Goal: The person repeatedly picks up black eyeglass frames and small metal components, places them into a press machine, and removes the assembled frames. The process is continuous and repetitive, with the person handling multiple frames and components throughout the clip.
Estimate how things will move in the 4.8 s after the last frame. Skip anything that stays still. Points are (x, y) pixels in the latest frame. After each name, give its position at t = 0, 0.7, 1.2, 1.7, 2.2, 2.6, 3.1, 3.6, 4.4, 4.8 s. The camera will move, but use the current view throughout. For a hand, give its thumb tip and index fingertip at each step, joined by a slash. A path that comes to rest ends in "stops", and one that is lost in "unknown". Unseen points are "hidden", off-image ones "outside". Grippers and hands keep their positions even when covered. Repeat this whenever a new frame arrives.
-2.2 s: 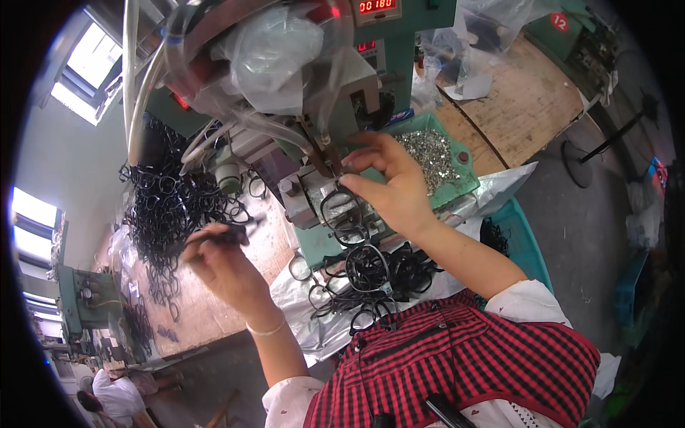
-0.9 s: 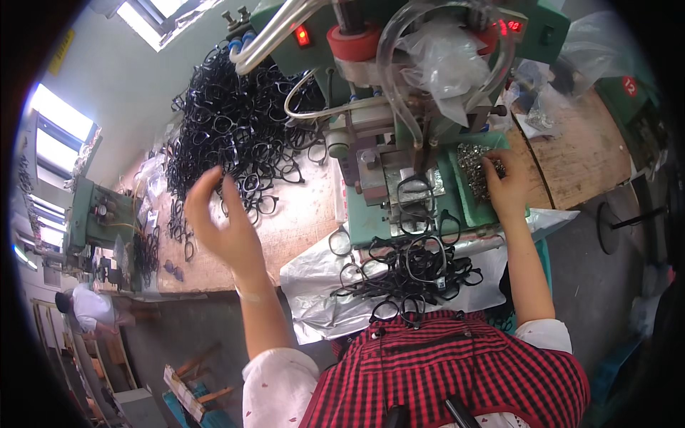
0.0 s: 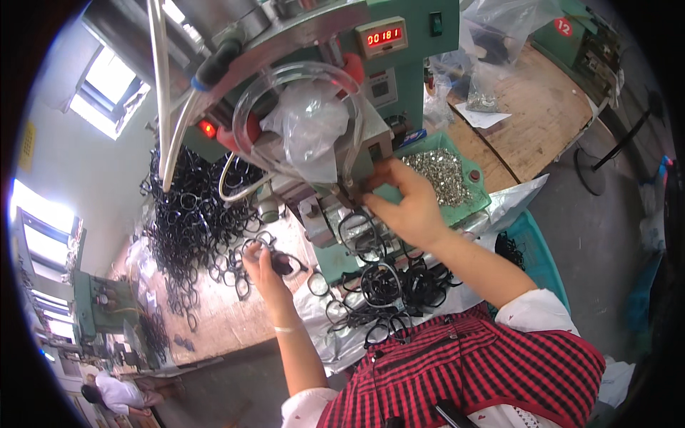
black eyeglass frame: (274, 260) (372, 298) (354, 241) (363, 242) (363, 242) (363, 242) (363, 242) hidden hidden hidden
black eyeglass frame: hidden (254, 248) (254, 248) (254, 248) (254, 248) (267, 270) (397, 345) (362, 239) stops
black eyeglass frame: hidden hidden hidden hidden hidden hidden hidden hidden (254, 246) (233, 259)
left hand: (261, 249)/(257, 243) (369, 306)/(372, 296) (382, 268)/(384, 256) (199, 243)/(192, 241) (234, 258)/(232, 255) (245, 254)/(251, 257) (373, 366)/(375, 358) (377, 267)/(379, 259) (250, 240)/(242, 247) (238, 243)/(242, 249)
right hand: (370, 198)/(373, 176) (387, 200)/(382, 174) (436, 180)/(437, 174) (435, 176)/(436, 169) (468, 197)/(469, 189) (371, 196)/(370, 182) (355, 210)/(358, 172) (438, 186)/(439, 178) (440, 164)/(439, 158) (468, 203)/(468, 195)

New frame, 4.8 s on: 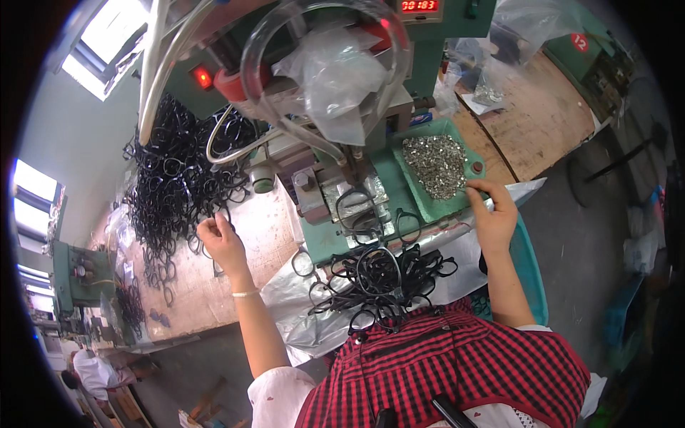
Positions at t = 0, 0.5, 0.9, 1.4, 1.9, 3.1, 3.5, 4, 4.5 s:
black eyeglass frame: (212, 230) (233, 246) (342, 309) (367, 238) (363, 233) (363, 233) (363, 233) hidden hidden
black eyeglass frame: hidden hidden hidden hidden hidden (237, 228) (221, 195) (360, 219) (362, 228)
left hand: (219, 213)/(222, 219) (217, 238)/(242, 227) (351, 294)/(367, 307) (368, 218)/(388, 240) (373, 323)/(363, 294) (228, 227)/(231, 216) (220, 209)/(208, 188) (368, 254)/(381, 238) outside
right hand: (468, 192)/(469, 184) (366, 177)/(377, 145) (357, 192)/(366, 144) (424, 174)/(426, 167) (439, 151)/(435, 146) (380, 165)/(379, 154) (352, 183)/(362, 139) (434, 173)/(435, 161) (440, 161)/(439, 153)

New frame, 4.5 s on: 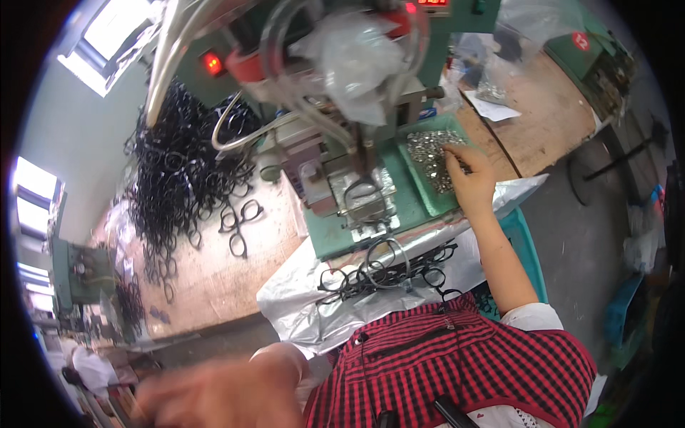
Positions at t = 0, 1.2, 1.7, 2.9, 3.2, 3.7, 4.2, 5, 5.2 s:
black eyeglass frame: (240, 216) (236, 206) (396, 339) (374, 198) (374, 198) (374, 198) (374, 198) hidden hidden
black eyeglass frame: hidden hidden hidden hidden (168, 275) (210, 253) (233, 237) (415, 221) (375, 207)
left hand: outside (230, 206)/(235, 194) (389, 341)/(398, 335) (183, 280)/(170, 277) (185, 250)/(172, 250) (229, 240)/(220, 231) (223, 217)/(231, 221) (422, 267)/(418, 256) (289, 247)/(273, 232)
right hand: (451, 157)/(450, 149) (390, 164)/(394, 140) (371, 172)/(380, 131) (462, 141)/(459, 134) (456, 156)/(454, 148) (405, 166)/(403, 151) (374, 169)/(382, 128) (435, 163)/(433, 149) (463, 151)/(462, 140)

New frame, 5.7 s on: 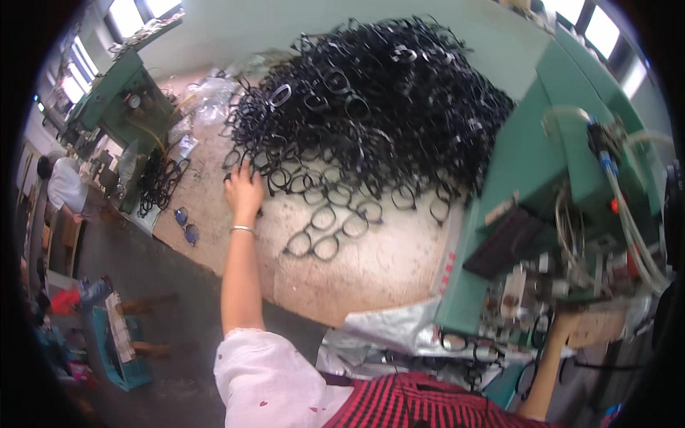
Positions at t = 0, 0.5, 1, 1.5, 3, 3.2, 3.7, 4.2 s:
black eyeglass frame: (242, 182) (317, 233) (425, 265) (519, 342) hidden (522, 311) (522, 311) hidden
black eyeglass frame: hidden hidden hidden (487, 322) hidden (357, 234) (566, 302) (547, 338)
left hand: (255, 177)/(242, 164) (350, 237)/(342, 225) (445, 260)/(446, 256) (524, 355)/(534, 352) (357, 196)/(350, 198) (381, 210)/(370, 206) (554, 312)/(554, 285) (521, 356)/(533, 352)
right hand: (559, 295)/(561, 296) (553, 326)/(558, 320) (543, 299)/(559, 277) (548, 307)/(554, 298) (550, 327)/(554, 320) (549, 295)/(562, 280) (546, 301)/(565, 273) (548, 304)/(555, 294)

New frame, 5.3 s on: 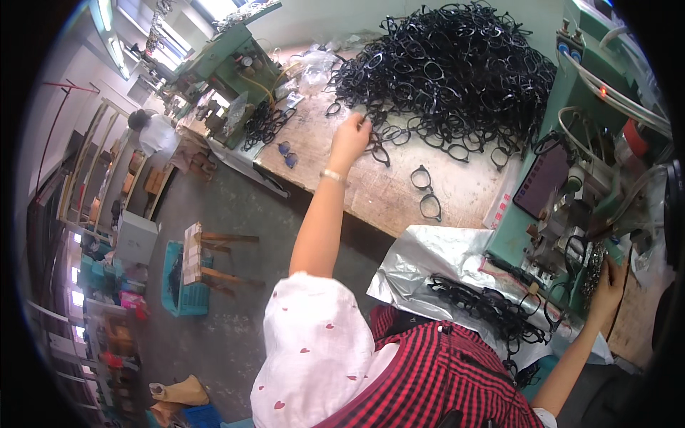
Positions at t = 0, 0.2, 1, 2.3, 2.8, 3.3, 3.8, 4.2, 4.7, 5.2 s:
black eyeglass frame: (370, 142) (377, 145) (504, 165) (571, 259) (571, 259) (571, 259) hidden hidden hidden hidden
black eyeglass frame: (425, 193) (425, 193) hidden (424, 184) (424, 161) (449, 193) (560, 157) (565, 276) (566, 281) (569, 257)
left hand: (371, 128)/(366, 130) (378, 135)/(376, 136) (508, 164)/(517, 154) (433, 190)/(445, 183) (402, 146)/(401, 141) (448, 180)/(456, 176) (579, 150)/(573, 151) (573, 273)/(568, 294) (561, 286)/(553, 298) (448, 141)/(440, 138)
right hand: (608, 267)/(610, 258) (600, 282)/(603, 274) (586, 238)/(608, 219) (603, 267)/(606, 261) (606, 308)/(609, 303) (588, 236)/(600, 227) (585, 238)/(600, 220) (596, 277)/(602, 273) (616, 280)/(620, 271) (610, 272)/(613, 263)

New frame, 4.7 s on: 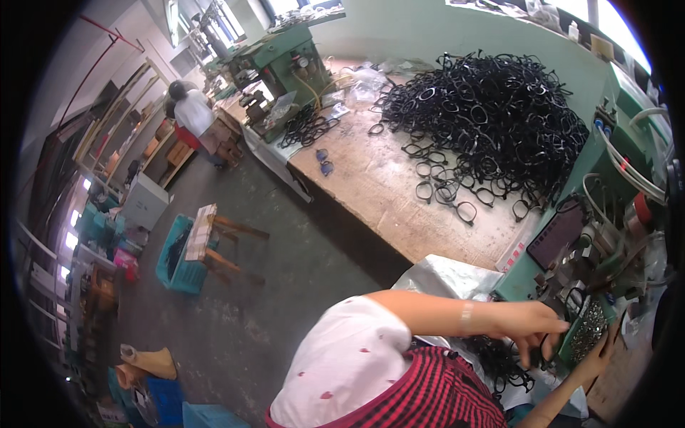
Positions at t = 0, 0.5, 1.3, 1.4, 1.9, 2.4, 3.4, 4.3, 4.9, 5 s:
black eyeglass frame: (561, 324) (567, 303) (567, 303) (567, 303) hidden hidden hidden hidden hidden hidden
black eyeglass frame: hidden hidden (456, 207) (455, 210) (476, 245) (529, 313) (542, 306) hidden hidden hidden
black eyeglass frame: hidden hidden hidden hidden hidden (519, 248) (444, 201) (593, 228) (581, 308) (581, 308)
left hand: (556, 328)/(546, 339) (475, 182)/(469, 178) (471, 204)/(473, 194) (476, 204)/(474, 192) (518, 237)/(520, 248) (572, 317)/(557, 327) (445, 197)/(441, 201) (577, 214)/(578, 196) (544, 327)/(556, 326) (545, 328)/(559, 327)
right hand: (606, 335)/(611, 328) (601, 326)/(605, 319) (589, 291)/(601, 282) (584, 291)/(599, 282) (586, 295)/(605, 277) (582, 329)/(588, 327) (591, 336)/(596, 331) (582, 285)/(602, 269) (585, 331)/(590, 327) (584, 325)/(589, 322)

